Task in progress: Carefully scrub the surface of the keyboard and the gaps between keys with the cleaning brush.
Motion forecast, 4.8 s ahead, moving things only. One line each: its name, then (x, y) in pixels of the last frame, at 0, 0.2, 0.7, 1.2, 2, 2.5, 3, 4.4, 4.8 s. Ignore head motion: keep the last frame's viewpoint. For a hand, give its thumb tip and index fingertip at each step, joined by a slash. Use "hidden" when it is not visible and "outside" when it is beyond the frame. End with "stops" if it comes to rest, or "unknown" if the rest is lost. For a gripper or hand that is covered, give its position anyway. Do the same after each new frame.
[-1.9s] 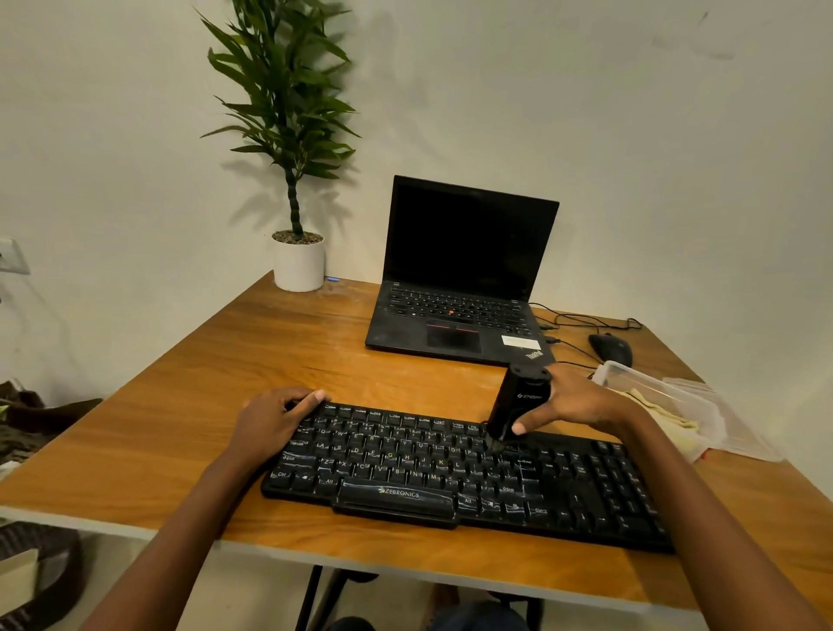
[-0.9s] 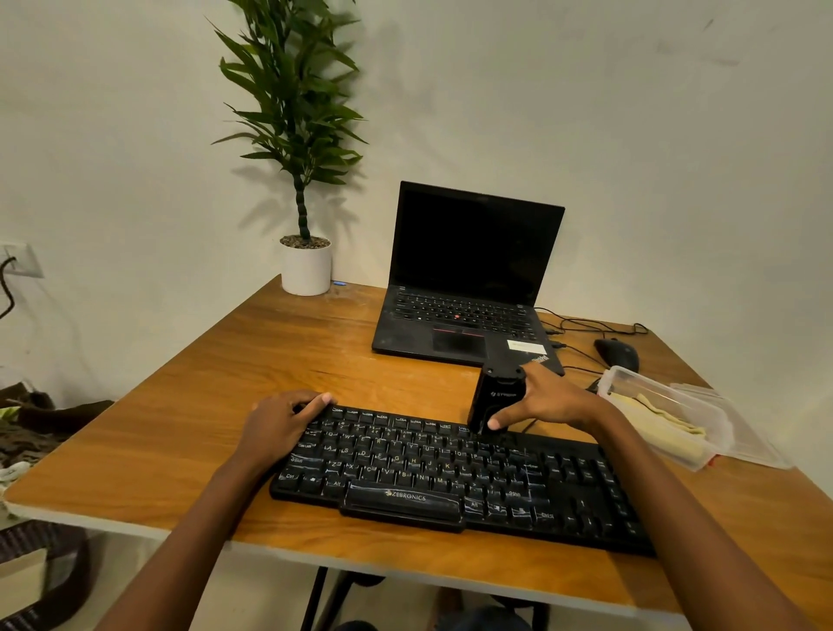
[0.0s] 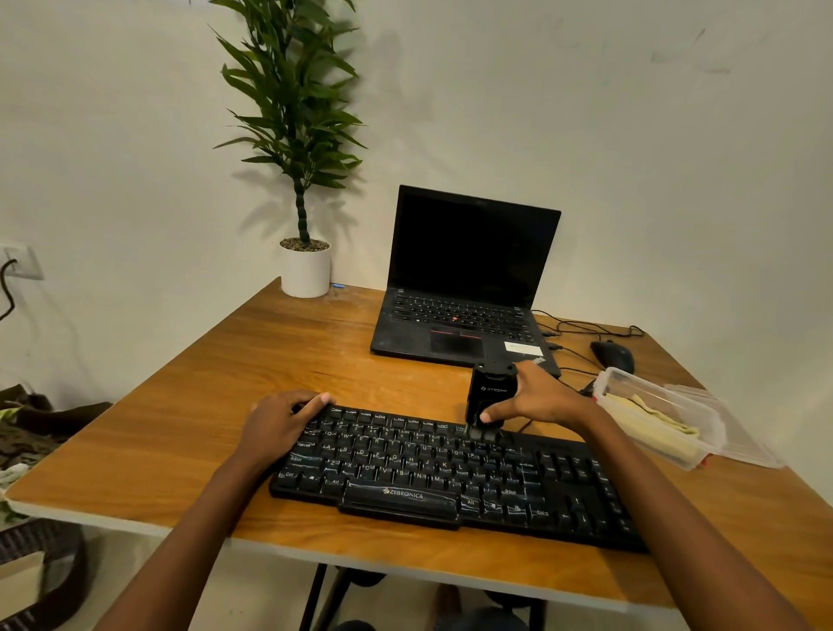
black cleaning brush: (491, 397) (484, 396) (476, 393) (507, 403) (477, 393) (475, 385) (462, 387) (449, 390) (446, 390)
right hand: (481, 421)/(479, 389) (475, 418)/(476, 385) (462, 420)/(465, 389) (505, 423)/(499, 392) (463, 412)/(463, 378) (463, 409)/(465, 377) (448, 409)/(451, 375) (438, 413)/(434, 376) (434, 413)/(433, 375)

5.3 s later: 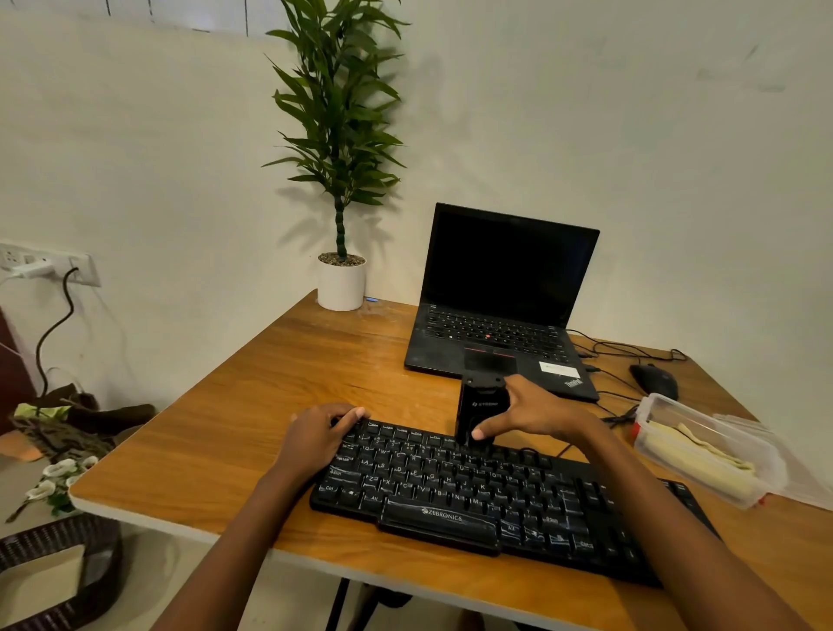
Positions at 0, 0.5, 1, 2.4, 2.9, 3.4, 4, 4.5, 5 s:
black cleaning brush: (480, 411) (478, 413) (470, 406) (451, 405) (451, 392) (454, 397) (436, 394) (439, 402) (413, 404)
right hand: (471, 432)/(467, 396) (470, 435)/(463, 397) (458, 428)/(454, 393) (438, 425)/(437, 393) (438, 416)/(440, 385) (442, 414)/(446, 384) (420, 411)/(426, 378) (427, 425)/(425, 391) (409, 431)/(405, 397)

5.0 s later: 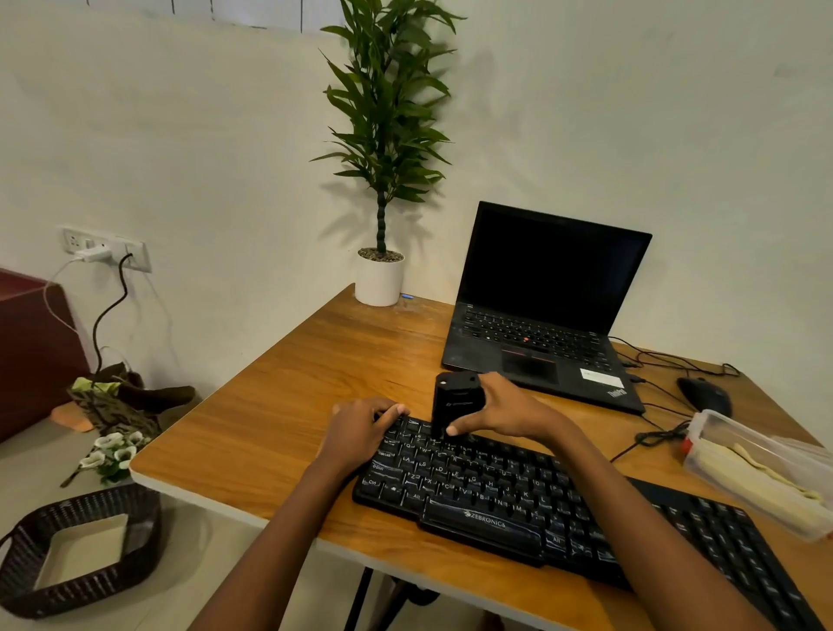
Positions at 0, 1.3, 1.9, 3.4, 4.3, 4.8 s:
black cleaning brush: (457, 405) (439, 389) (418, 386) (422, 368) (441, 387) (404, 392)
left hand: (402, 400)/(406, 407) (386, 392)/(398, 398) (382, 395)/(386, 370) (380, 401)/(373, 362) (379, 399)/(377, 361) (390, 403)/(388, 381)
right hand: (452, 432)/(449, 397) (416, 405)/(428, 371) (397, 404)/(407, 372) (403, 382)/(412, 362) (432, 413)/(432, 381) (392, 415)/(394, 387)

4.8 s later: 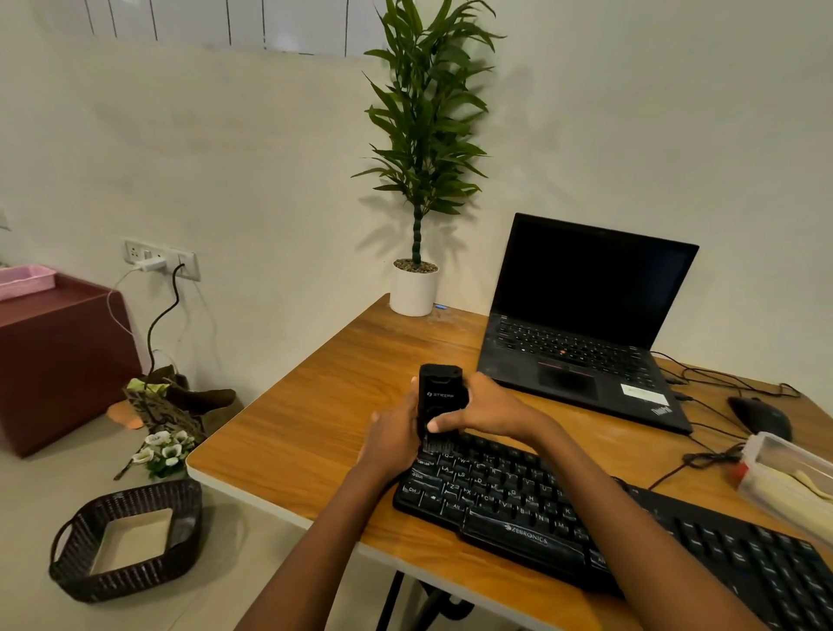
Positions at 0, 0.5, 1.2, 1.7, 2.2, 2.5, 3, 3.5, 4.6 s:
black cleaning brush: (441, 401) (448, 403) (447, 395) (464, 390) (459, 402) (477, 407) (480, 409) (462, 411) (514, 416)
left hand: (426, 412)/(424, 390) (424, 413)/(421, 377) (419, 413)/(416, 373) (419, 408)/(423, 378) (427, 419)/(438, 421) stops
right hand: (429, 423)/(431, 396) (429, 427)/(430, 396) (424, 413)/(434, 384) (444, 408)/(457, 388) (443, 425)/(449, 398) (457, 428)/(464, 399) (463, 434)/(465, 398) (444, 434)/(447, 402) (492, 431)/(498, 393)

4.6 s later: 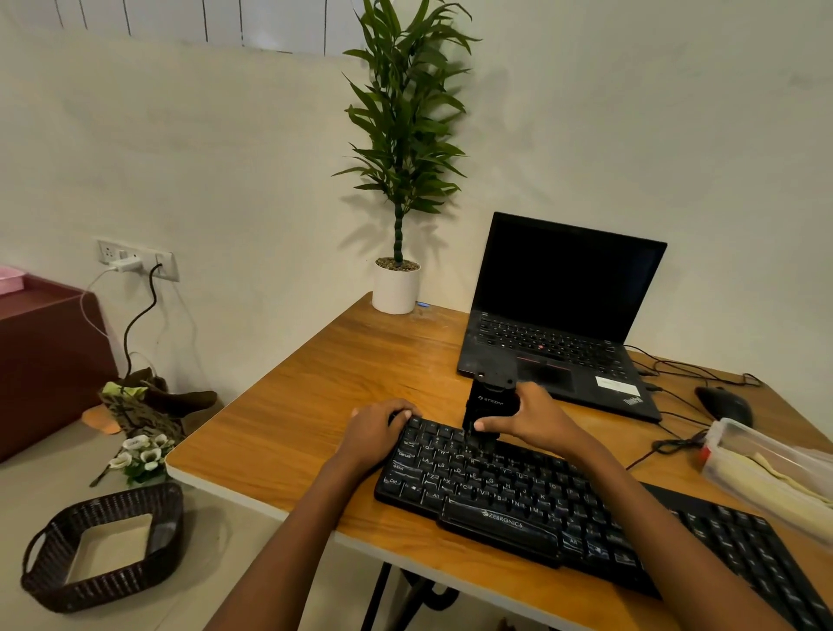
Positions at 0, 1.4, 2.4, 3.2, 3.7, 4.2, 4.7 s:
black cleaning brush: (491, 409) (469, 406) (523, 417) (543, 434) (545, 434) (561, 435) (568, 440)
left hand: (409, 409)/(422, 414) (410, 409)/(422, 412) (414, 412)/(425, 414) (498, 537)/(507, 424) (499, 536)/(509, 428) (502, 533)/(521, 426) (500, 533)/(518, 428)
right hand: (470, 424)/(476, 387) (453, 426)/(457, 392) (503, 433)/(513, 402) (526, 454)/(528, 414) (525, 450)/(529, 413) (541, 454)/(546, 412) (551, 459)/(556, 422)

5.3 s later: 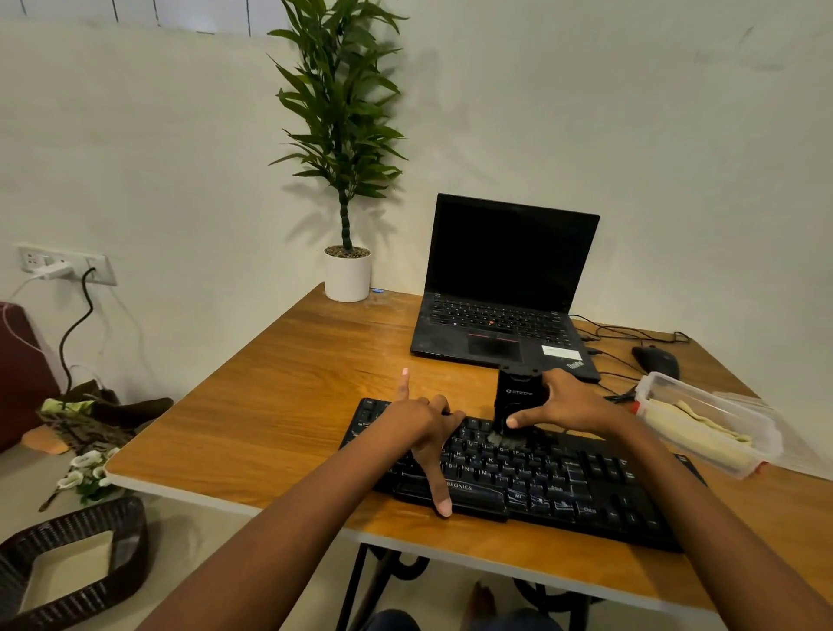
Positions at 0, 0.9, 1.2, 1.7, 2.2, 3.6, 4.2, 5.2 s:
black cleaning brush: (518, 402) (526, 406) (518, 403) (548, 375) (559, 411) (568, 398) (558, 413) (413, 382)
left hand: (449, 495)/(465, 398) (449, 497)/(466, 398) (449, 498)/(466, 398) (455, 493)/(468, 394) (500, 506)/(500, 401) (499, 504)/(496, 400) (369, 394)/(363, 388) (349, 406)/(354, 401)
right hand: (500, 420)/(502, 384) (512, 426)/(512, 386) (499, 424)/(501, 385) (530, 388)/(543, 364) (534, 427)/(544, 391) (560, 427)/(550, 396) (552, 445)/(542, 418) (400, 406)/(403, 385)

